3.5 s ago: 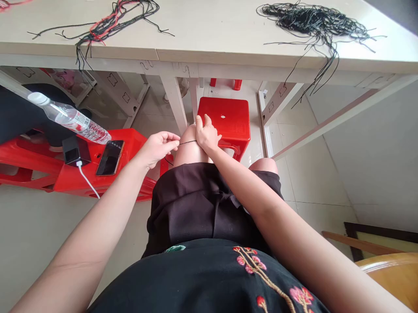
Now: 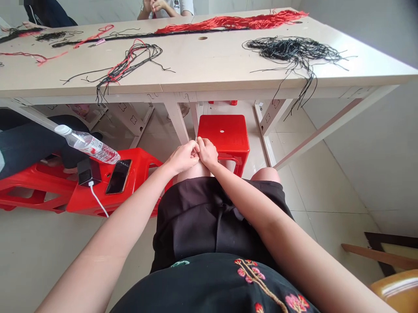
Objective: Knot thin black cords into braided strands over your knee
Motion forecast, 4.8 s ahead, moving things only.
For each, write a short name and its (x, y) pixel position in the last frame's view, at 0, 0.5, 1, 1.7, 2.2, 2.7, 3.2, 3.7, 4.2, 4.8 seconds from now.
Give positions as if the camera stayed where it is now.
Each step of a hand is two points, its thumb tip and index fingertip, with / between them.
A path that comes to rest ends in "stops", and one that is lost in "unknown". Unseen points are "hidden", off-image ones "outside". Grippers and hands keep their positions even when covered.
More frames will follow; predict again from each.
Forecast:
thin black twisted cord: (198, 156) (198, 162) (200, 171) (193, 168) (197, 170) (201, 174) (195, 167) (194, 167) (196, 167) (198, 167)
left hand: (197, 158)/(198, 154) (190, 161)/(180, 157) (199, 170)/(187, 166) (189, 166)/(178, 165) (197, 169)/(185, 167) (202, 175)/(192, 173) (193, 170)/(182, 169) (188, 172)/(180, 170) (190, 173)/(183, 171) (190, 172)/(186, 169)
right hand: (198, 137)/(196, 144) (210, 178)/(211, 182) (202, 173)/(203, 175) (196, 212)/(198, 215) (200, 175)/(203, 165) (204, 167)/(202, 171) (212, 163)/(212, 160) (210, 171)/(207, 170) (216, 165)/(211, 160) (208, 168)/(206, 167)

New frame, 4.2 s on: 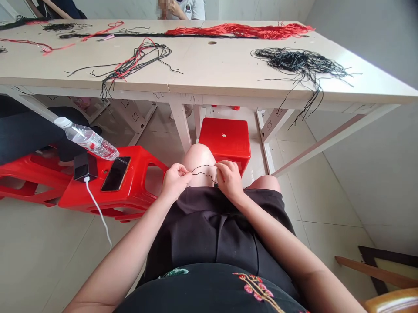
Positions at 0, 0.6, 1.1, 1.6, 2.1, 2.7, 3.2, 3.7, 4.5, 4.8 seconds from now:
thin black twisted cord: (198, 170) (199, 170) (200, 171) (200, 171) (201, 171) (198, 167) (198, 160) (199, 157) (199, 153) (199, 152)
left hand: (191, 176)/(185, 174) (191, 175)/(188, 172) (192, 176)/(188, 173) (192, 176)/(188, 173) (193, 176)/(188, 173) (194, 169)/(190, 167) (193, 162)/(189, 157) (194, 160)/(190, 153) (194, 156)/(189, 149) (194, 155)/(189, 148)
right hand: (218, 170)/(213, 164) (210, 172)/(207, 171) (208, 175)/(206, 170) (212, 176)/(209, 172) (217, 176)/(213, 171) (199, 153)/(207, 141) (202, 140)/(210, 130) (204, 135)/(213, 129) (205, 129)/(213, 128) (203, 128)/(211, 129)

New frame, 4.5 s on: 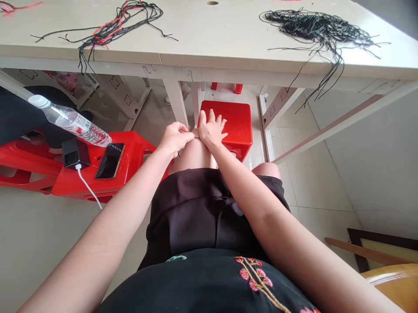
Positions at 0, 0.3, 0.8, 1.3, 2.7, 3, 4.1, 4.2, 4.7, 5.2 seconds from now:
thin black twisted cord: (197, 138) (196, 138) (198, 137) (198, 138) (195, 140) (194, 141) (191, 144) (190, 143) (190, 143) (187, 144)
left hand: (191, 142)/(186, 134) (191, 140)/(185, 133) (192, 140)/(187, 132) (194, 141)/(187, 134) (192, 143)/(186, 136) (192, 144)/(187, 136) (186, 147)/(183, 143) (185, 146)/(183, 142) (183, 144)/(184, 141) (181, 148)/(180, 141)
right hand: (202, 111)/(212, 111) (201, 110)/(210, 112) (202, 109)/(210, 112) (203, 111)/(208, 115) (201, 112)/(203, 121) (201, 112)/(203, 121) (202, 114)/(202, 123) stops

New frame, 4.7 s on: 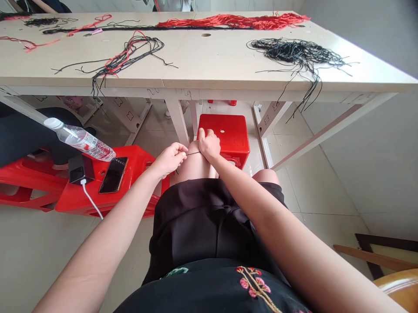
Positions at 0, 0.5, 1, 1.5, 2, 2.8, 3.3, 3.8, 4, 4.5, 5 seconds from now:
thin black twisted cord: (191, 154) (189, 155) (189, 155) (186, 156) (185, 158) (180, 160) (182, 154) (199, 155) (199, 154) (200, 153) (199, 165)
left hand: (185, 156)/(187, 153) (184, 159)/(182, 153) (183, 157)/(182, 155) (180, 161)/(177, 157) (177, 158)/(175, 159) (171, 167)/(169, 162) (174, 158)/(174, 158) (199, 156)/(200, 150) (199, 154)/(202, 147) (197, 153)/(195, 150) (192, 164)/(182, 160)
right hand: (202, 127)/(202, 137) (202, 128)/(202, 137) (202, 129)/(202, 138) (202, 128)/(202, 137) (202, 129)/(202, 138) (202, 130)/(201, 138) (201, 130)/(201, 138) (201, 131)/(201, 139) (201, 130)/(202, 139) (202, 133)/(198, 142) (209, 181)/(208, 180)

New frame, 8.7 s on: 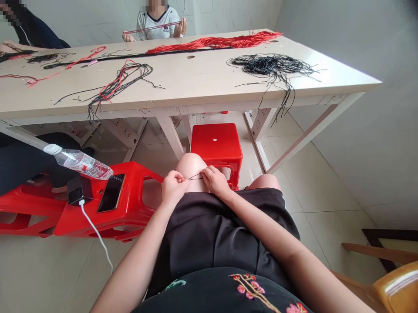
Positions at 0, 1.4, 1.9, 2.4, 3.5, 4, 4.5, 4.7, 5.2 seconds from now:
right hand: (202, 174)/(199, 175) (203, 175)/(202, 177) (206, 171)/(206, 173) (206, 171)/(207, 171) (198, 174)/(196, 173) (196, 176)/(194, 176) (202, 179)/(200, 180) (200, 176)/(201, 178) (201, 179)/(205, 181)

